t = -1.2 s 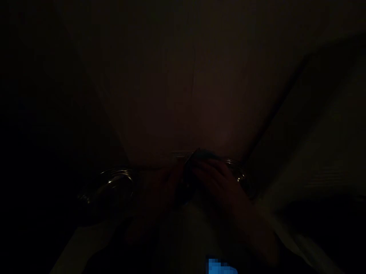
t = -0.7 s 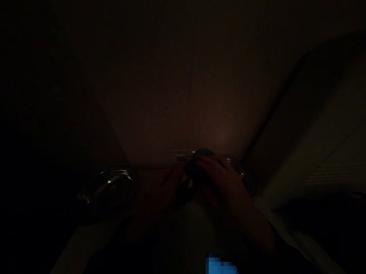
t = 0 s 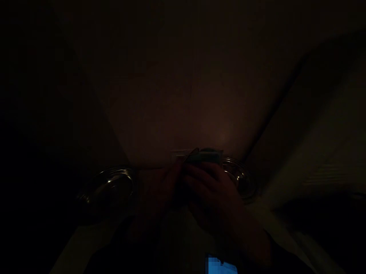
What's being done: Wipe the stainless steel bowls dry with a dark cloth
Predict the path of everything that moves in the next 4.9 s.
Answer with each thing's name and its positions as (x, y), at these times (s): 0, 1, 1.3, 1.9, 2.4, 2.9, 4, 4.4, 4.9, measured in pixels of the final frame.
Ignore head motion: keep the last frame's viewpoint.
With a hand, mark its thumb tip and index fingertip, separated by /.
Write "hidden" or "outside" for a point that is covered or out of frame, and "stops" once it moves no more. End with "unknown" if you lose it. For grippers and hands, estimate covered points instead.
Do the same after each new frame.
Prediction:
stainless steel bowl: (183, 179) (184, 172) (187, 177) (183, 176) (188, 175) hidden (190, 176) (188, 175) (193, 177)
dark cloth: (204, 159) (196, 162) (208, 164) (199, 163) (207, 162) (191, 165) (205, 163) (201, 162) (221, 160)
left hand: (185, 160)/(190, 169) (175, 162)/(180, 155) (177, 156)/(183, 159) (174, 156)/(182, 157) (182, 159)/(186, 158) unknown
right hand: (196, 189)/(184, 170) (199, 182)/(189, 164) (207, 172)/(198, 156) (201, 181)/(192, 165) (211, 169)/(202, 153) (196, 184)/(181, 170) (202, 174)/(193, 160) (200, 177)/(191, 164) (218, 162)/(216, 146)

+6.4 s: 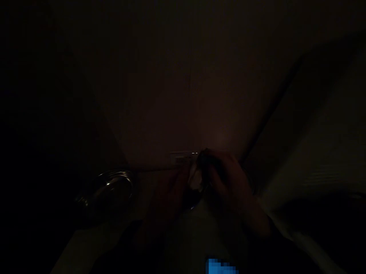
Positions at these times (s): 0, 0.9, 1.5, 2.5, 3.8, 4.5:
stainless steel bowl: (194, 181) (183, 173) (186, 174) (196, 181) (183, 172) (187, 178)
dark cloth: (208, 162) (194, 163) (202, 161) (209, 164) (194, 164) (202, 160)
left hand: (187, 163)/(194, 173) (175, 158)/(179, 161) (183, 163)/(189, 166) (189, 164)/(197, 173) (179, 158)/(183, 166) (181, 159)/(187, 166)
right hand: (208, 168)/(201, 156) (196, 196)/(185, 173) (200, 186)/(192, 173) (207, 175)/(199, 162) (193, 187)/(185, 171) (201, 177)/(194, 163)

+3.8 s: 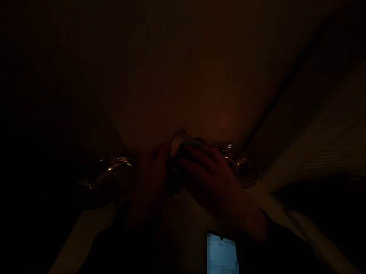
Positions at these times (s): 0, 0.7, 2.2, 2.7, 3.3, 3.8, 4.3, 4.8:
stainless steel bowl: (179, 156) (184, 163) (184, 174) (181, 168) (176, 154) (179, 158) (182, 157) (183, 163)
dark cloth: (190, 148) (199, 144) (200, 151) (199, 151) (189, 147) (196, 145) (204, 143) (209, 149)
left hand: (174, 141)/(179, 151) (176, 142)/(183, 150) (171, 145)/(180, 150) (166, 142)/(175, 149) (161, 144)/(171, 144) (174, 145)/(180, 157) (173, 144)/(180, 159) (167, 146)/(182, 154)
right hand: (190, 172)/(181, 156) (199, 161)/(190, 147) (202, 161)/(194, 150) (205, 153)/(198, 137) (178, 182)/(169, 165) (192, 171)/(183, 158) (203, 169)/(193, 158) (216, 169)/(210, 160)

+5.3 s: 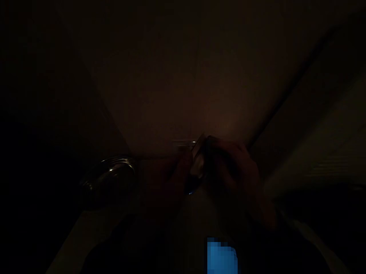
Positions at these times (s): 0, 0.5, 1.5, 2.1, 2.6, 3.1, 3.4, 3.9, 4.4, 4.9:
stainless steel bowl: (196, 165) (190, 164) (182, 161) (191, 170) (192, 168) (193, 172) (184, 170) (192, 166) (183, 167) (184, 168)
dark cloth: (214, 152) (203, 150) (199, 149) (209, 153) (218, 151) (209, 155) (201, 146) (217, 150) (201, 145) (203, 146)
left hand: (188, 150)/(195, 161) (189, 147)/(193, 156) (176, 140)/(187, 153) (188, 145)/(191, 161) (187, 148)/(189, 159) (185, 147)/(187, 158) (180, 145)/(187, 151) (184, 149)/(189, 151) (179, 145)/(185, 157) (183, 147)/(185, 158)
right hand: (210, 163)/(202, 150) (199, 172)/(193, 151) (196, 180)/(185, 160) (209, 166)/(199, 145) (218, 153)/(211, 140) (210, 164)/(202, 147) (194, 190)/(183, 168) (216, 156)/(212, 138) (190, 186)/(181, 167) (189, 192)/(179, 171)

